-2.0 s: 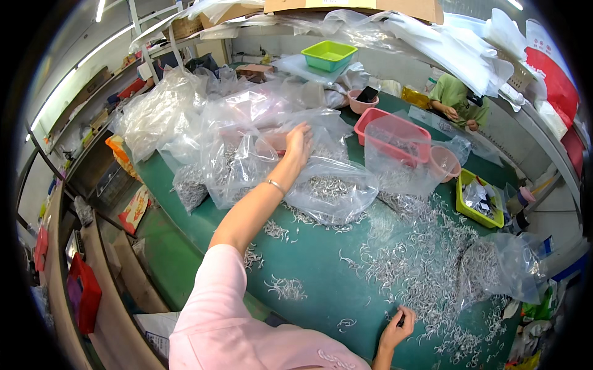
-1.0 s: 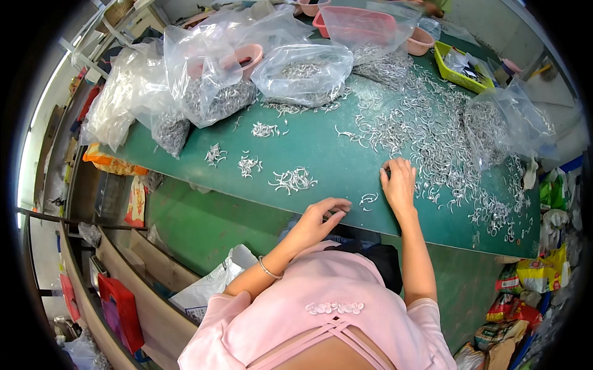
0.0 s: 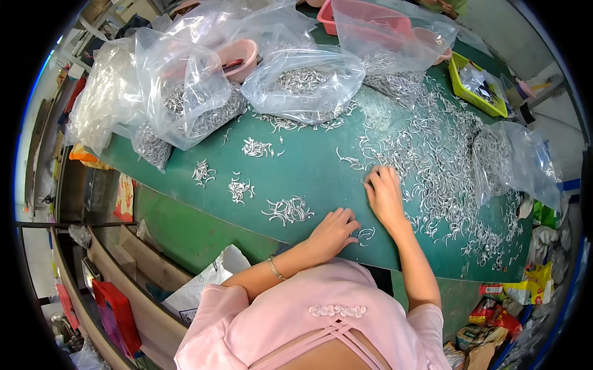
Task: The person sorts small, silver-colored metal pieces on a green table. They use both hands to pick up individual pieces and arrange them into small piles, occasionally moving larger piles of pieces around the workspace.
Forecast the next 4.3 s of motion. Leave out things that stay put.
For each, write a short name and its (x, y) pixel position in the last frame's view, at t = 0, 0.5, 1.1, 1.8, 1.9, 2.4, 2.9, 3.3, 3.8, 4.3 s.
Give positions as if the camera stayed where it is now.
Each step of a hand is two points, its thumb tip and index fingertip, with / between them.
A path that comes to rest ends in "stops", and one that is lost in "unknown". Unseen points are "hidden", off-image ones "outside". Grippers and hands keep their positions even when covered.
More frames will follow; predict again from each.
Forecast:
left hand: (353, 241)/(358, 229) (343, 225)/(352, 216) (342, 206)/(348, 193) (342, 207)/(347, 197) (343, 207)/(349, 197) (340, 205)/(351, 199) (337, 198)/(348, 192) (333, 199)/(344, 189) (326, 192)/(341, 188) (335, 201)/(347, 193)
right hand: (366, 186)/(368, 178) (367, 198)/(365, 185) (387, 193)/(389, 182) (371, 199)/(377, 196) (373, 198)/(379, 197) (352, 165)/(356, 160) (357, 185)/(354, 178) (362, 177)/(365, 174) (356, 184)/(361, 182) (344, 154)/(350, 151)

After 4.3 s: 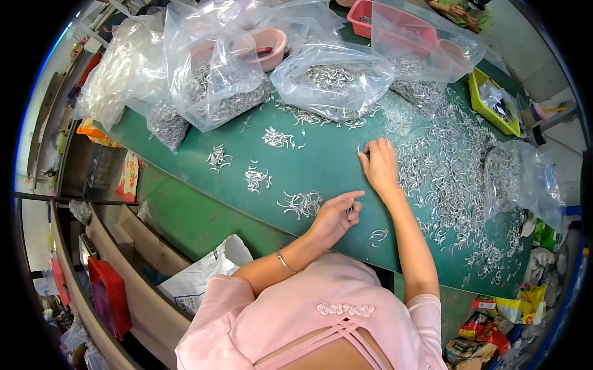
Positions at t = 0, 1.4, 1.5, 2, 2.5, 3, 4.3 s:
handful of curved silver metal pieces: (350, 210) (350, 215) (347, 216) (343, 216) (342, 216) (335, 216) hidden
loose cluster of silver metal pieces: (410, 161) (375, 168) (367, 170) (375, 166) (375, 166) (375, 166) hidden
left hand: (350, 200)/(362, 194) (354, 203)/(361, 198) (352, 204)/(359, 197) (348, 205)/(356, 199) (346, 205)/(354, 199) stops
right hand: (362, 155)/(368, 153) (375, 192)/(379, 172) (380, 191)/(380, 174) (388, 180)/(393, 173) (397, 177)/(394, 170) (381, 185)/(387, 176) (387, 194)/(391, 188)

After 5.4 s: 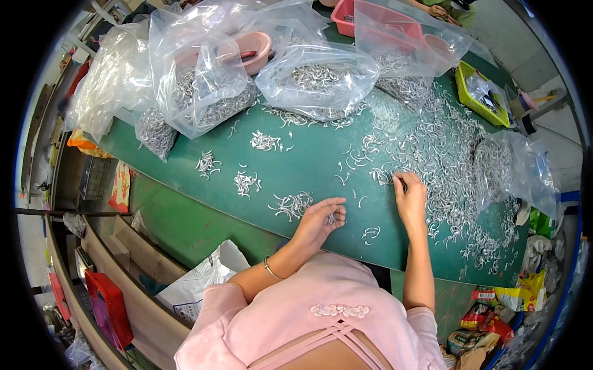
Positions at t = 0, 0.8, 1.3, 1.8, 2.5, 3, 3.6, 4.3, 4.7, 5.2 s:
handful of curved silver metal pieces: (331, 218) (341, 229) (347, 227) (348, 228) (347, 227) (341, 229) (342, 228) stops
small curved silver metal piece: (394, 176) (295, 173) (289, 177) (247, 167) (255, 141) hidden hidden hidden hidden hidden
small curved silver metal piece: hidden hidden hidden hidden hidden hidden hidden hidden (381, 145) (279, 135)
left hand: (335, 206)/(343, 201) (345, 217)/(355, 212) (352, 215)/(362, 213) (352, 214)/(361, 214) (350, 215)/(361, 213) (346, 218)/(359, 216) (349, 216)/(359, 214) (349, 215)/(362, 211) stops
right hand: (395, 179)/(395, 176) (304, 175)/(304, 172) (296, 178)/(297, 176) (253, 169)/(256, 168) (261, 144)/(256, 134) (381, 200)/(383, 186) (384, 170)/(385, 168) (337, 150)/(333, 144) (381, 149)/(384, 146) (287, 138)/(281, 135)

